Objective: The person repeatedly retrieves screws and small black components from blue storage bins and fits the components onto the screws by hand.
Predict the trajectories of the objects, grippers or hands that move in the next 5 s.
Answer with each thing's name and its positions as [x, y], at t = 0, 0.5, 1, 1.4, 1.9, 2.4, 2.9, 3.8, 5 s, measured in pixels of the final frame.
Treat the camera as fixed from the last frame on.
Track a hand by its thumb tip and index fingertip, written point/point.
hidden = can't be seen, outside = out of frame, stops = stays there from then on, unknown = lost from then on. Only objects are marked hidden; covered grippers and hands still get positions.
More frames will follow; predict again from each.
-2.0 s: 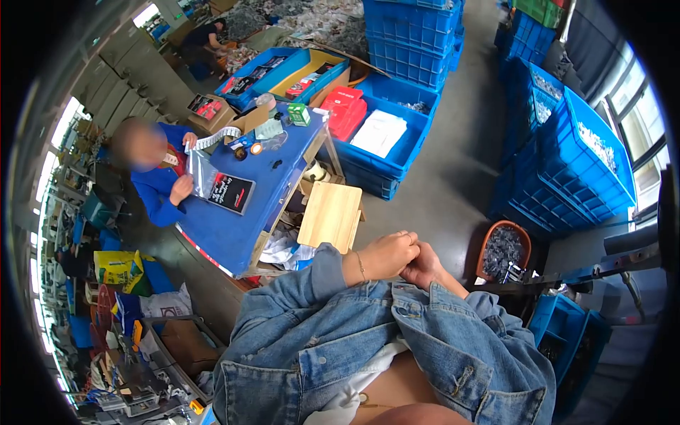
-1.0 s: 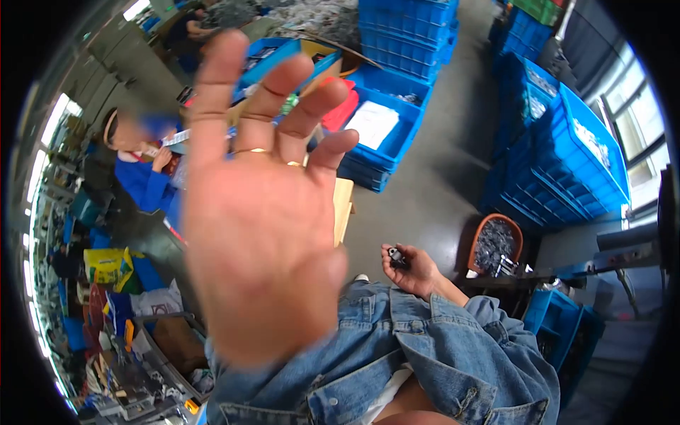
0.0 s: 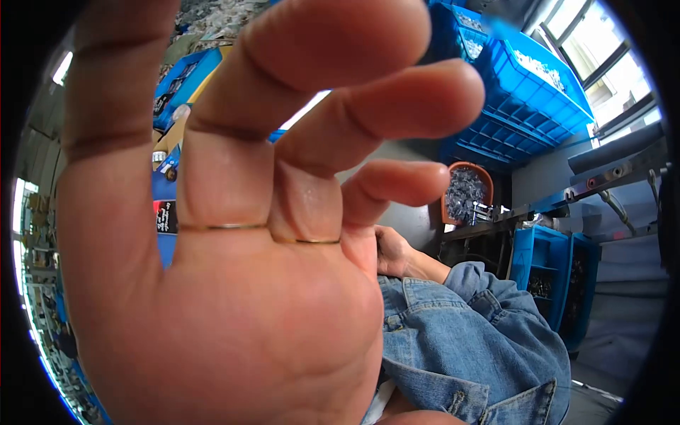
small black component with metal screw: [364, 237] [372, 236] [379, 232] [377, 235] [361, 232] hidden hidden hidden hidden
left hand: [430, 315]/outside [384, 239]/[293, 35] [313, 230]/[302, 209] [336, 233]/[336, 215] [366, 235]/[355, 228] [342, 237]/[331, 233] [312, 240]/[303, 232] [316, 245]/[313, 242] [335, 253]/[330, 241]
right hand: [364, 228]/[347, 233] [371, 223]/[356, 227] [377, 220]/[364, 223] [371, 225]/[367, 230] [367, 225]/[364, 232] [348, 215]/[346, 232] [321, 214]/[313, 225] [331, 218]/[326, 230] [346, 223]/[334, 229]

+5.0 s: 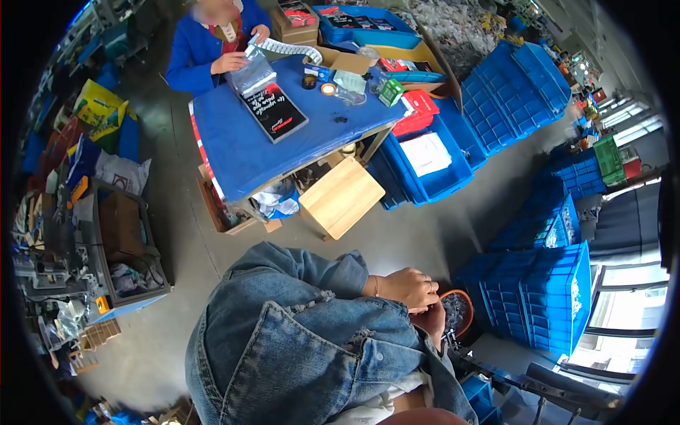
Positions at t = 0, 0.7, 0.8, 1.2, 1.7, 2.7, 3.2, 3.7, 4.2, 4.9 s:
left hand: [422, 309]/[426, 299] [428, 312]/[436, 309] [427, 312]/[437, 309] [427, 315]/[436, 309] [427, 318]/[431, 313] [429, 318]/[429, 312] [430, 310]/[438, 306] [432, 312]/[440, 308] [429, 323]/[436, 322] [428, 325]/[430, 321]
right hand: [432, 292]/[425, 290] [432, 296]/[427, 292] [433, 296]/[427, 294] [438, 298]/[434, 300] [438, 302]/[432, 306] [438, 304]/[429, 299] [444, 306]/[435, 301] [446, 310]/[440, 308] [442, 307]/[437, 304] [437, 309]/[430, 303]

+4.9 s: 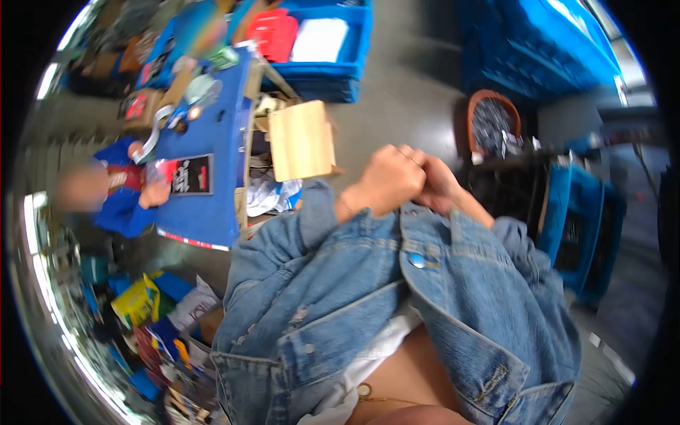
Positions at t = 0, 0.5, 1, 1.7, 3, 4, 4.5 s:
left hand: [413, 183]/[411, 176] [407, 183]/[401, 177] [361, 187]/[373, 159] [169, 115]/[154, 83] [320, 210]/[311, 207] [338, 203]/[332, 199] [338, 204]/[332, 199]
right hand: [411, 156]/[395, 160] [414, 147]/[398, 155] [394, 145]/[395, 156] [401, 148]/[401, 158] [398, 149]/[397, 157] [402, 151]/[401, 159] [402, 155]/[392, 160]

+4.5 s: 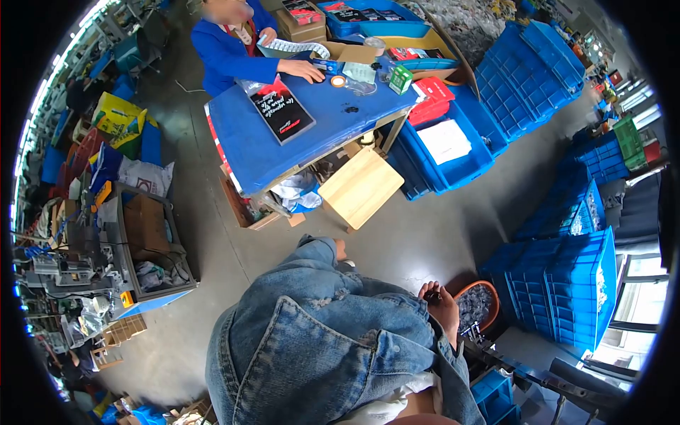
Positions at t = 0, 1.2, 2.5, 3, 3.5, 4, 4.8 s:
small black component with metal screw: [432, 296] hidden [447, 295] [449, 297] [446, 292] [441, 293] [439, 296]
left hand: [342, 257]/[340, 249] [432, 298]/[433, 286] [440, 296]/[448, 287] [447, 296]/[453, 290] [442, 291]/[445, 283] [439, 288]/[437, 282] [434, 289]/[436, 282]
right hand: [443, 287]/[437, 285] [451, 286]/[436, 281] [452, 284]/[448, 284] [455, 286]/[451, 283] [452, 284]/[448, 281] [451, 284]/[440, 279] [449, 288]/[436, 284]

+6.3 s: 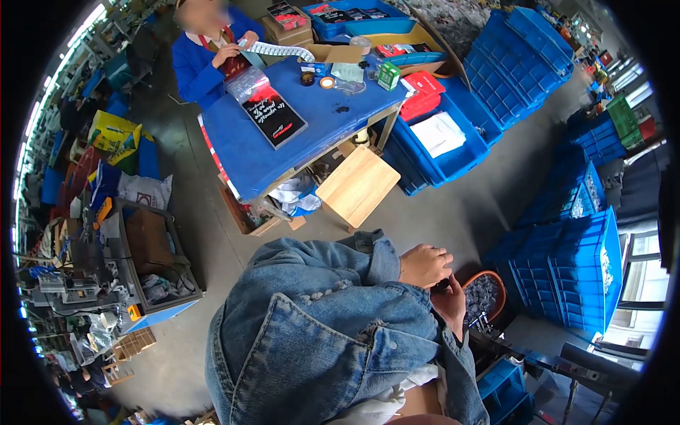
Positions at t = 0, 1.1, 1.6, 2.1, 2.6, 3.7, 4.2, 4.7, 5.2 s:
small black component with metal screw: [441, 285] [438, 289] [438, 281] [432, 276] stops
left hand: [438, 278]/[438, 273] [434, 285]/[436, 277] [435, 285]/[441, 269] [318, 262]/[314, 251] [331, 250]/[324, 232] [332, 255]/[325, 240] [334, 253]/[327, 242] [330, 256]/[323, 244] [332, 263]/[331, 252]
right hand: [452, 275]/[442, 272] [448, 278]/[440, 276] [447, 276]/[437, 273] [444, 266]/[434, 266] [439, 262]/[428, 260] [439, 270]/[429, 268] stops

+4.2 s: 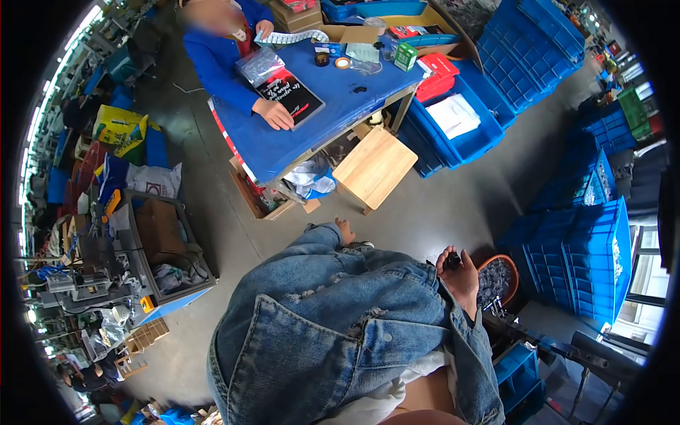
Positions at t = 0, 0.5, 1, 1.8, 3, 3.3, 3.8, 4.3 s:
left hand: [353, 236]/[346, 224] [348, 238]/[341, 227] [351, 245]/[350, 235] [354, 248]/[349, 235] [351, 247]/[350, 240] stops

